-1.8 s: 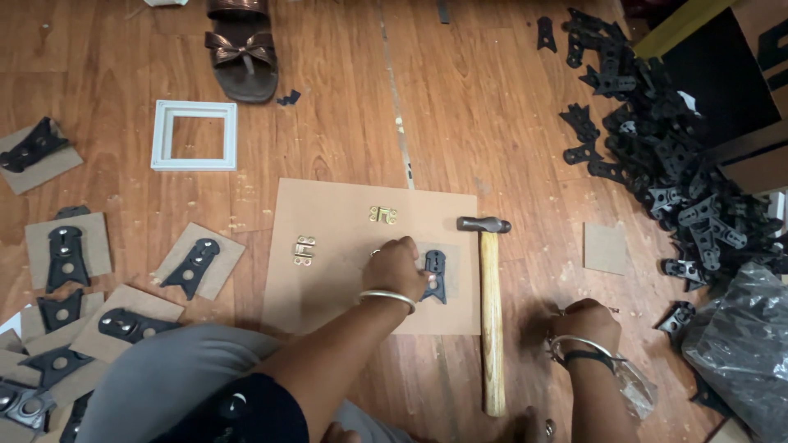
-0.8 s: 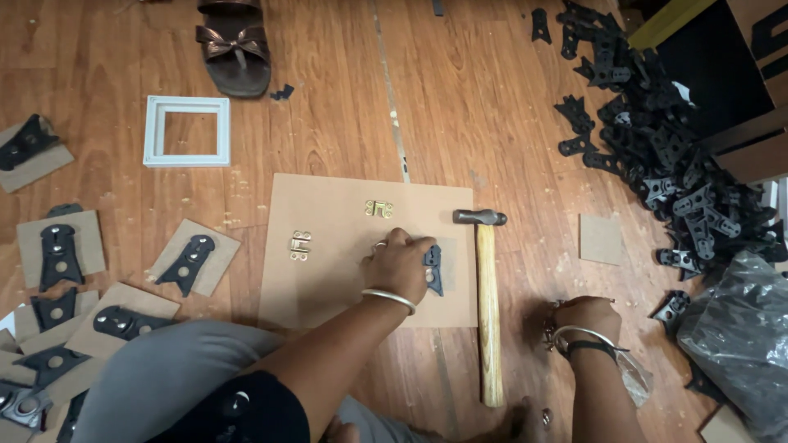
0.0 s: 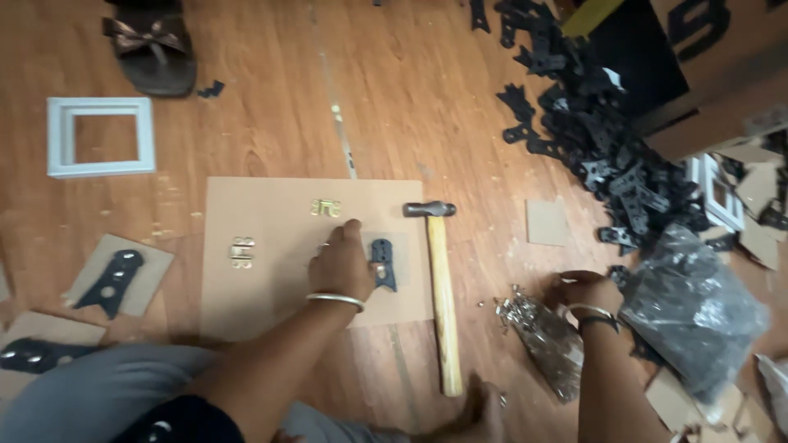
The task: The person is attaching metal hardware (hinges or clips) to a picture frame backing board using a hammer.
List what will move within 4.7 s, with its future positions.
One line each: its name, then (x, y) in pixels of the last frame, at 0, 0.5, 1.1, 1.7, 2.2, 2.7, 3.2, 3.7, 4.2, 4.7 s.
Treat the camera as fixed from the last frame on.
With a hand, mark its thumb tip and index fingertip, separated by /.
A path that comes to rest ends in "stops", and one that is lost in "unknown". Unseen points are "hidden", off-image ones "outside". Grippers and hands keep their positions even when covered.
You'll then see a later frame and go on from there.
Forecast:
wooden-handled ball-peen hammer: (442, 289) (442, 289) (442, 289) (442, 289) (442, 289) (447, 292) (475, 280) (465, 286) (435, 290) (447, 282)
small silver rivet: hidden (470, 243) (383, 237) (377, 234) (381, 235) (382, 246) stops
left hand: (372, 264)/(353, 224) (376, 262)/(350, 229) (374, 261)/(350, 227) (372, 258)/(350, 225) (370, 258)/(352, 227) (376, 265)/(347, 221) (380, 266)/(333, 206) (377, 264)/(338, 205) (376, 262)/(337, 204) (387, 290)/(347, 249)
right hand: (559, 284)/(569, 282) (485, 246)/(483, 242) (393, 232)/(392, 235) (385, 231)/(388, 233) (388, 232)/(391, 231) (434, 308)/(445, 303) (467, 327)/(471, 304) (465, 313)/(464, 304) (439, 317)/(439, 321) (485, 299)/(490, 296)

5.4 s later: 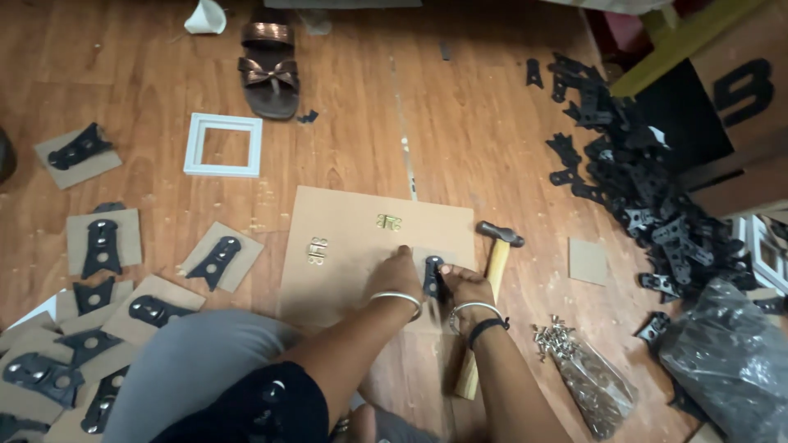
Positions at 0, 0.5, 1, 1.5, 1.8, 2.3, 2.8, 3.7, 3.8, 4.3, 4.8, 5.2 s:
wooden-handled ball-peen hammer: (488, 302) (488, 302) (488, 302) (488, 302) (477, 299) (483, 303) (488, 293) (516, 276) (492, 281) (476, 276) (479, 279) (481, 269)
black plastic frame stand: (432, 277) (432, 277) (432, 277) (432, 277) (432, 277) (432, 277) (432, 277) (432, 277) (432, 277) (412, 264) (387, 279) hidden
small square backing board: (432, 273) (432, 273) (432, 273) (432, 273) (432, 273) (432, 273) (432, 273) (432, 273) (432, 273) (415, 262) (402, 268) (407, 259)
left hand: (421, 295)/(405, 258) (404, 267)/(400, 254) (404, 260)/(400, 254) (409, 274)/(400, 256) (412, 290)/(395, 254) (413, 294)/(389, 287) (416, 295)/(386, 289) (430, 296)/(396, 276) (444, 292)/(403, 254) (438, 285)/(433, 237) (387, 241)/(377, 205) (405, 294)/(378, 244)
right hand: (443, 271)/(440, 270) (438, 268)/(438, 270) (433, 265)/(437, 269) (455, 267)/(457, 273) (464, 312)/(490, 322) (499, 341)/(510, 321) (504, 335)/(509, 321) (500, 309)/(509, 308) (473, 315)/(490, 311) (441, 319)/(479, 303) (442, 318)/(482, 302) (486, 311)/(494, 292)

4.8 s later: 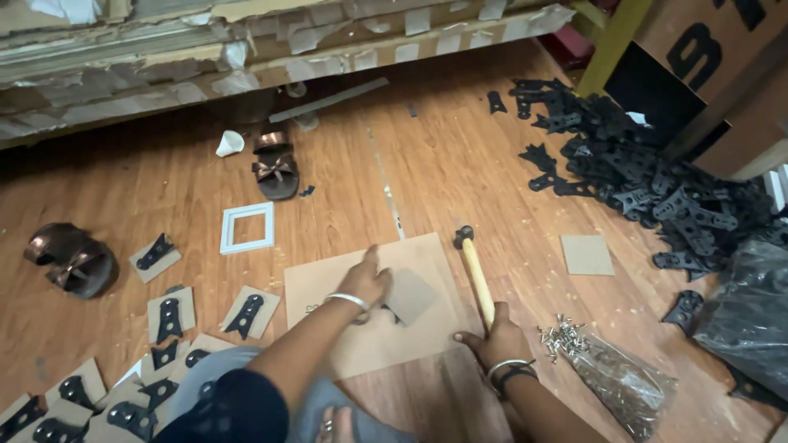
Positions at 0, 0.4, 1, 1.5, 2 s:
wooden-handled ball-peen hammer: (481, 292) (471, 280) (451, 322) (483, 286) (532, 264)
left hand: (389, 273)/(379, 246) (413, 318)/(383, 278) (413, 316)/(369, 267) stops
right hand: (456, 336)/(494, 315) (483, 317)/(493, 299) (477, 344)/(491, 325) (495, 330)/(509, 313) (510, 319)/(521, 315)

